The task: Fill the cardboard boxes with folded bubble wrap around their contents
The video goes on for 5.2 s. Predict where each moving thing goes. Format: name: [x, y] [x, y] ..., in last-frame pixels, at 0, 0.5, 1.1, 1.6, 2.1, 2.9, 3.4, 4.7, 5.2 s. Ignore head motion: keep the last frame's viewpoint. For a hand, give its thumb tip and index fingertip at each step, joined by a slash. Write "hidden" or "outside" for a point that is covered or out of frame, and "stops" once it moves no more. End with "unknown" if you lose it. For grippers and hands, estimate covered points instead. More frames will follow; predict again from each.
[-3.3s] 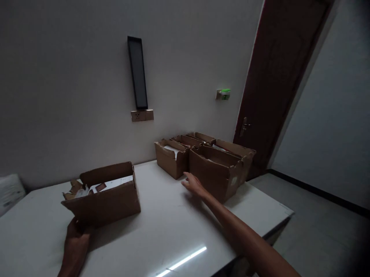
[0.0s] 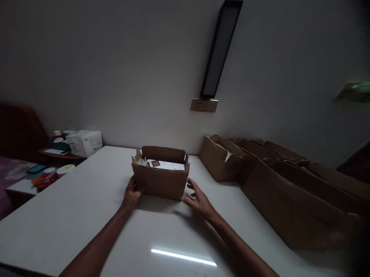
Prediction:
torn cardboard box with white product package: [162, 174] [180, 213] [256, 212] [250, 199] [256, 202] stops
bubble wrap strip: [142, 162] [142, 162] [142, 162] [142, 162] [235, 168] [233, 160] [168, 156] [165, 161] [165, 161]
bubble wrap sheet: [234, 153] [234, 153] [234, 153] [234, 153] [234, 153] [234, 153] [234, 153] [209, 126] [178, 163]
left hand: [144, 184]/[140, 173] [153, 231]/[152, 210] [221, 202]/[216, 192] [234, 226]/[235, 208] [250, 166]/[252, 168] [246, 149]/[240, 148] [167, 152]/[164, 147] [184, 178]/[185, 180] [186, 180]/[188, 180]
right hand: [181, 196]/[185, 177] [212, 244]/[207, 220] [289, 269]/[294, 245] [271, 266]/[269, 243] [278, 270]/[268, 256] [281, 269]/[269, 257] [285, 272]/[273, 260] [211, 129]/[211, 130] unknown

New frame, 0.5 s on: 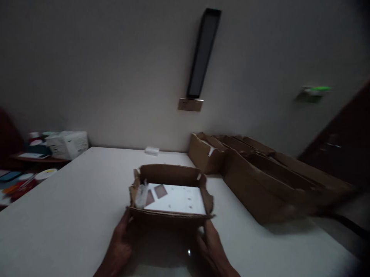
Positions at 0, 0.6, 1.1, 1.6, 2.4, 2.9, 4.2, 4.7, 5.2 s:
torn cardboard box with white product package: [171, 206] [237, 199] [232, 188] [238, 190] stops
bubble wrap strip: [142, 194] [142, 194] [142, 194] [228, 163] [223, 156] [160, 155] [156, 158] stops
bubble wrap sheet: [218, 148] [218, 148] [218, 148] [218, 148] [218, 148] [218, 148] [196, 124] [168, 160] [168, 160]
left hand: [145, 224]/[144, 205] [207, 193]/[203, 184] [218, 213]/[220, 198] [231, 159]/[232, 160] [228, 144]/[223, 144] [157, 150]/[154, 145] [175, 174]/[176, 176] [176, 176]/[178, 176] [178, 175]/[181, 177]
right hand: [199, 230]/[195, 209] [260, 243]/[265, 223] [248, 243]/[247, 224] [253, 245]/[245, 235] [255, 243]/[246, 235] [258, 245]/[249, 238] [198, 127]/[198, 128] unknown

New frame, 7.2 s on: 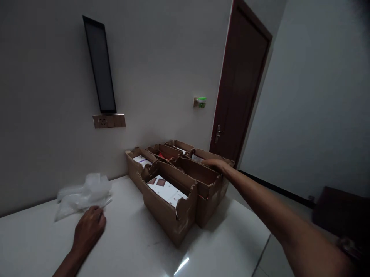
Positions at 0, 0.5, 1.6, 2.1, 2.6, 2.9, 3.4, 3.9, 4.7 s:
bubble wrap sheet: [97, 194] [97, 194] [97, 194] [97, 194] [97, 194] [97, 194] [97, 194] [87, 202] [76, 209]
curled bubble wrap piece: hidden [178, 130] [120, 194] [120, 194] [120, 194] [120, 194] [107, 189] [99, 191] [7, 265]
left hand: [101, 214]/[103, 213] [104, 213]/[105, 215] [102, 211]/[104, 214] [102, 210]/[105, 213] [102, 210]/[105, 213] [101, 224]/[104, 221] outside/[68, 271] outside/[67, 272] outside

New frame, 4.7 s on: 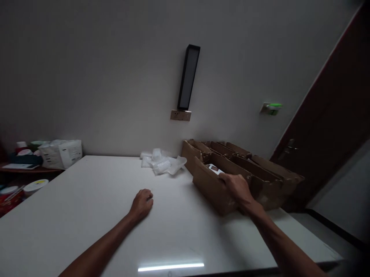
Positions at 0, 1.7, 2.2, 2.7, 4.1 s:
torn cardboard box with white product package: [220, 185] [134, 194] hidden hidden [120, 184]
curled bubble wrap piece: [177, 165] [177, 165] [181, 172] [182, 177] [182, 177]
left hand: [150, 201]/[154, 198] [128, 213]/[122, 201] unknown
right hand: [222, 180]/[221, 183] [171, 223]/[166, 206] [181, 184]/[179, 182] [171, 168]/[168, 164] [160, 197]/[156, 188]

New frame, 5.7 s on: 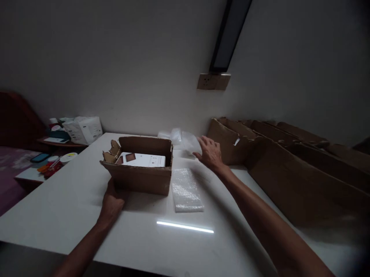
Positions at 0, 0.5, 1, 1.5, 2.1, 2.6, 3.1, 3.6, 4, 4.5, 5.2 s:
long bubble wrap strip: [187, 190] [187, 190] [184, 220] [184, 217] [184, 210] [181, 213] [180, 226] [182, 226] [186, 238] [177, 241] [187, 255]
left hand: [127, 185]/[118, 172] [127, 185]/[119, 172] [131, 236]/[123, 205] [170, 251]/[166, 219] [174, 235]/[176, 213] [169, 246]/[174, 225] [170, 263]/[178, 239] [169, 254]/[174, 231] [170, 248]/[174, 224] [174, 264]/[175, 241] [177, 269]/[185, 245]
right hand: [195, 151]/[196, 140] [195, 155]/[194, 156] [204, 251]/[199, 249] [206, 258]/[203, 244] [193, 266]/[187, 246] [201, 255]/[195, 242] [193, 261]/[185, 250] [196, 251]/[185, 242] [200, 268]/[196, 245] [191, 262]/[186, 252] [193, 262]/[188, 242]

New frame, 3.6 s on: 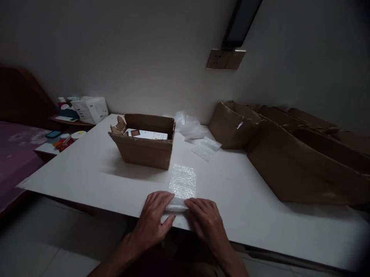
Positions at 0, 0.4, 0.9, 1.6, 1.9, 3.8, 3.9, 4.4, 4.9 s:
torn cardboard box with white product package: [145, 142] [145, 142] [145, 142] [145, 142] [145, 142] [205, 171] [203, 169] stops
long bubble wrap strip: [182, 194] [184, 203] [177, 203] [184, 212] [182, 202] hidden [214, 145] [206, 148] [192, 146]
left hand: [169, 211]/[175, 195] [170, 208]/[174, 192] [173, 215]/[174, 201] [175, 220]/[183, 203] [175, 211]/[181, 194] [171, 173]/[181, 169] [171, 174]/[181, 172] stops
right hand: [192, 211]/[184, 204] [194, 223]/[192, 206] [187, 217]/[184, 211] [188, 215]/[185, 202] [186, 208]/[184, 197] unknown

